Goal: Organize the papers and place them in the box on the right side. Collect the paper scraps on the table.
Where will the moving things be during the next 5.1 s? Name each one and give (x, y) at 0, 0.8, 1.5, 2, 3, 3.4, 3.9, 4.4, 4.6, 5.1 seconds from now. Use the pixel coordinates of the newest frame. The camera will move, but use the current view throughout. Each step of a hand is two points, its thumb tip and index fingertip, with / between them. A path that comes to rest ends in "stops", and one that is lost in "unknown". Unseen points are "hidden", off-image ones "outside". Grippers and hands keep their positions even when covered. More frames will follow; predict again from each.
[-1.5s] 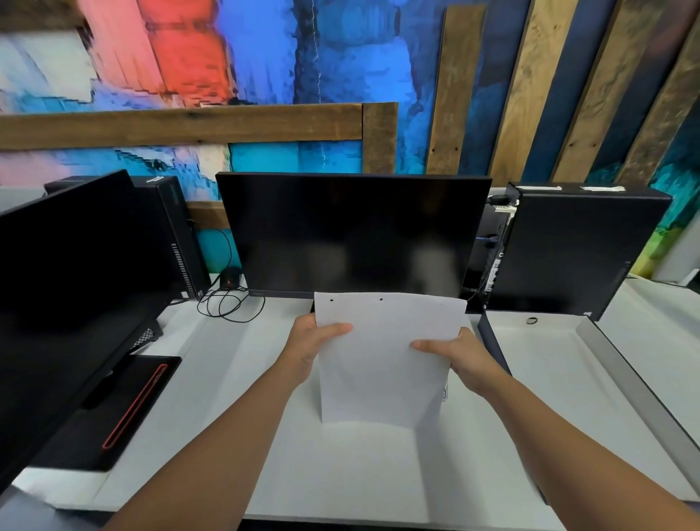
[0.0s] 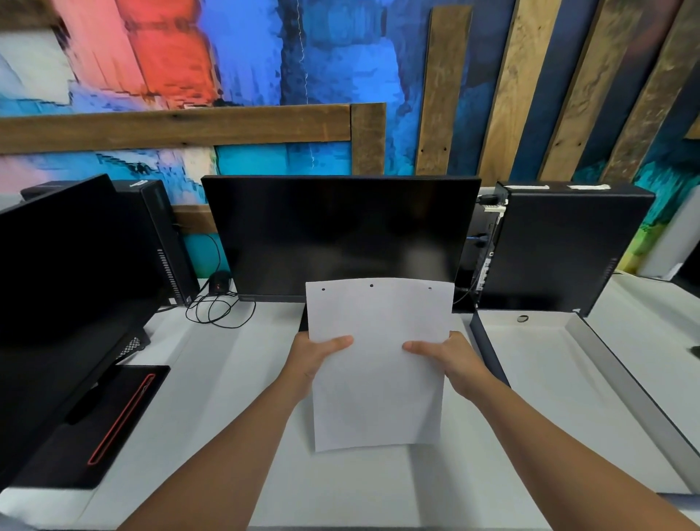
stack of white hole-punched papers: (378, 362) (379, 365) (486, 387) (559, 402) (553, 419) (559, 417) (574, 409) stops
left hand: (352, 342)/(346, 331) (349, 344)/(342, 332) (444, 364)/(449, 353) (514, 384)/(520, 375) (555, 400)/(504, 383) (562, 399)/(521, 374) (463, 382)/(466, 383) (357, 393)/(359, 387) (314, 394)/(317, 388) (302, 402)/(303, 381)
right hand: (404, 347)/(405, 335) (411, 353)/(408, 347) (547, 374)/(547, 366) (636, 400)/(634, 385) (632, 423)/(623, 415) (622, 422)/(615, 410) (546, 386)/(543, 392) (428, 390)/(424, 389) (400, 396)/(395, 396) (383, 423)/(380, 425)

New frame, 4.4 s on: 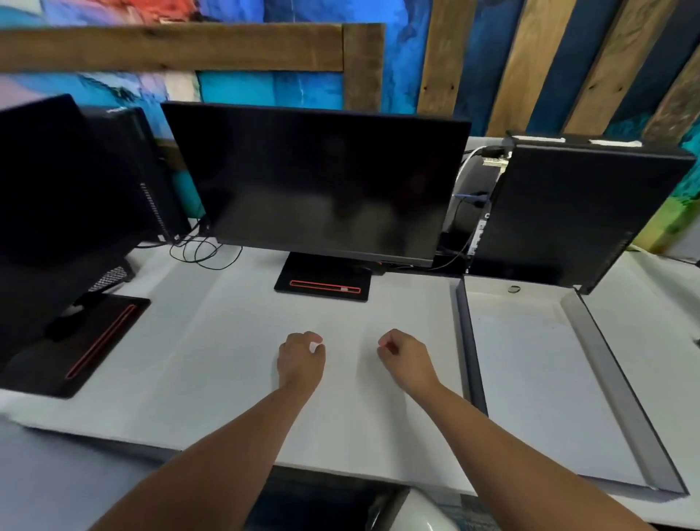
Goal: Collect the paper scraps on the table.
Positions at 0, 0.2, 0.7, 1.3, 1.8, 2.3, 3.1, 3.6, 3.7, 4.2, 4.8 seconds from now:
left hand: (316, 344)/(320, 339) (275, 341)/(281, 335) (265, 347)/(270, 327) (277, 332)/(277, 315) (280, 335)/(281, 314) (278, 332)/(279, 315) (277, 330)/(278, 314) (281, 334)/(276, 313) (280, 335)/(276, 312) (276, 336)/(274, 310) (274, 340)/(276, 312)
right hand: (385, 350)/(380, 348) (357, 352)/(353, 352) (338, 375)/(336, 376) (343, 333)/(347, 317) (335, 312)/(347, 300) (334, 324)/(324, 317) (303, 312)/(318, 301) (302, 318)/(313, 299) (297, 325)/(307, 303) (285, 332)/(298, 307) (310, 346)/(322, 319)

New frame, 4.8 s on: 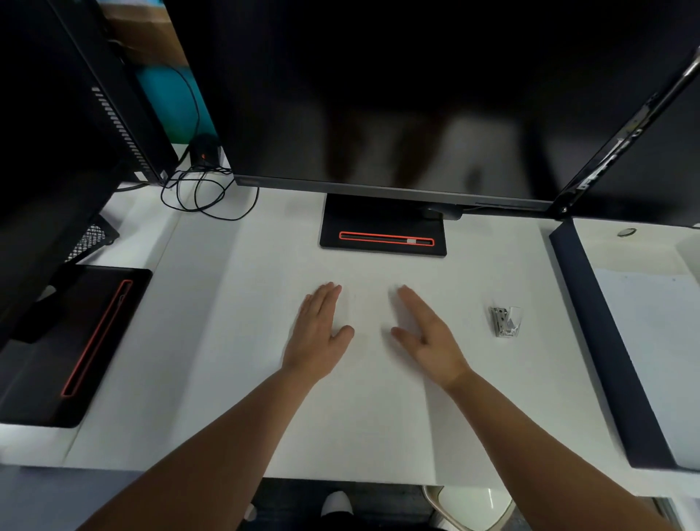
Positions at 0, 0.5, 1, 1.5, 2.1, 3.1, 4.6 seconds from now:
left hand: (345, 322)/(337, 282) (350, 333)/(356, 309) (346, 329)/(354, 319) (348, 332)/(365, 317) (329, 321)/(332, 297) (328, 318)/(330, 297) (339, 301)/(360, 300)
right hand: (393, 326)/(401, 288) (421, 332)/(412, 302) (436, 342)/(416, 325) (419, 340)/(404, 328) (402, 323)/(385, 305) (372, 320)/(362, 314) (405, 312)/(393, 307)

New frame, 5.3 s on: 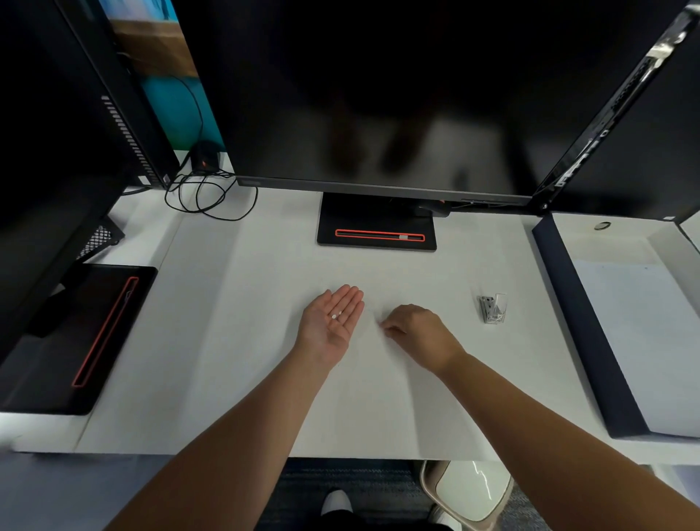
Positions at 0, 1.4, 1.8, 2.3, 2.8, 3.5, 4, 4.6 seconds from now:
small white paper scraps: (335, 315) (334, 312) (326, 309) (326, 311) (346, 312) (312, 303) (298, 300) (298, 299)
left hand: (336, 293)/(354, 290) (329, 293)/(351, 287) (322, 290)/(342, 283) (320, 292)/(341, 287) (336, 296)/(358, 291) (303, 288)/(324, 281) (289, 285)/(310, 277) (290, 284)/(311, 276)
right hand: (392, 328)/(383, 329) (399, 329)/(393, 334) (371, 313)/(359, 302) (379, 308)/(372, 311) (361, 307)/(348, 302) (382, 315)/(357, 305) (376, 308)/(351, 299) (372, 310)/(336, 291)

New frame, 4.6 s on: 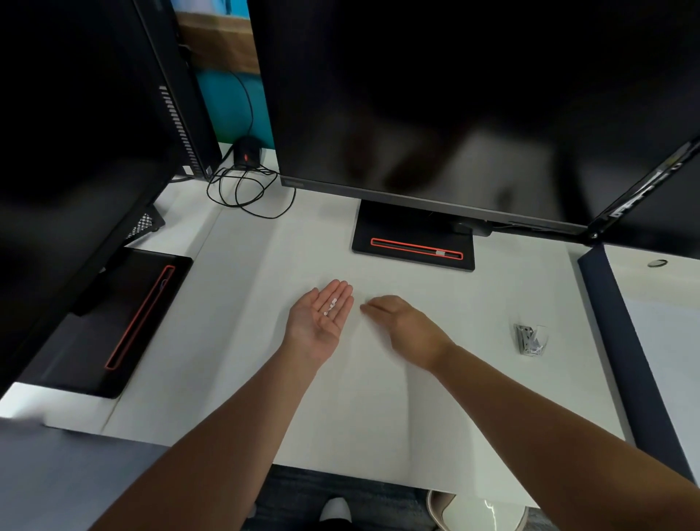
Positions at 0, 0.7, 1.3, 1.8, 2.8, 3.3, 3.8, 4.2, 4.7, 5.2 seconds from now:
small white paper scraps: (329, 307) (344, 327) (354, 330) (360, 332) (357, 327) (359, 324) (369, 328) (373, 332) (354, 325) (344, 323)
left hand: (323, 290)/(345, 285) (338, 309)/(360, 304) (347, 312)/(369, 308) (353, 314)/(375, 311) (351, 313)/(372, 309) (351, 310)/(373, 306) (360, 314)/(383, 310) (363, 317)/(386, 314) (346, 309)/(366, 306) (334, 308)/(355, 304)
right hand: (403, 326)/(367, 302) (428, 353)/(410, 337) (410, 353)/(410, 361) (410, 337)/(404, 342) (406, 346)/(404, 355) (402, 343)/(399, 349) (388, 314)/(379, 317) (388, 317)/(383, 321) (410, 356)/(389, 344) (406, 361)/(379, 341)

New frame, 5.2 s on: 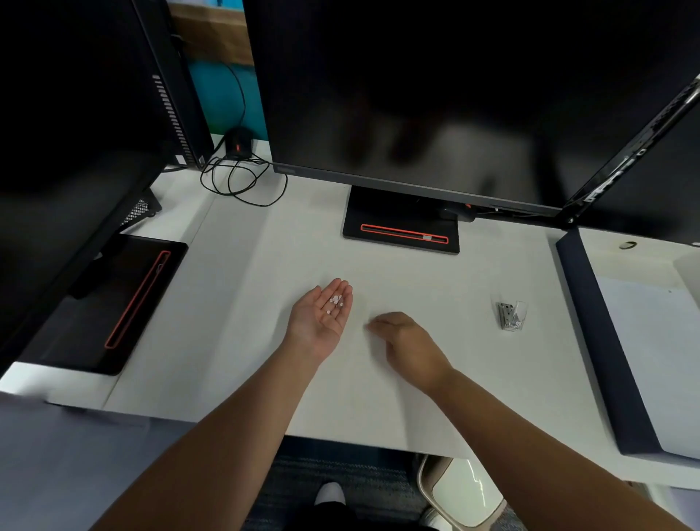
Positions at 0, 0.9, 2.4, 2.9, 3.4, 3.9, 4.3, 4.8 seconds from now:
small white paper scraps: (336, 301) (320, 284) (321, 291) (338, 313) (336, 327) (326, 329) (319, 309) (316, 304)
left hand: (326, 287)/(346, 283) (312, 271)/(330, 266) (312, 277)/(330, 271) (327, 299)/(347, 292) (324, 315)/(345, 306) (315, 316)/(335, 307) (309, 296)/(328, 288) (305, 292)/(324, 284)
right hand: (395, 336)/(369, 319) (360, 287)/(359, 269) (367, 341)/(351, 327) (389, 342)/(372, 320) (376, 365)/(374, 328) (397, 347)/(362, 320) (358, 323)/(352, 326) (355, 363)/(349, 358)

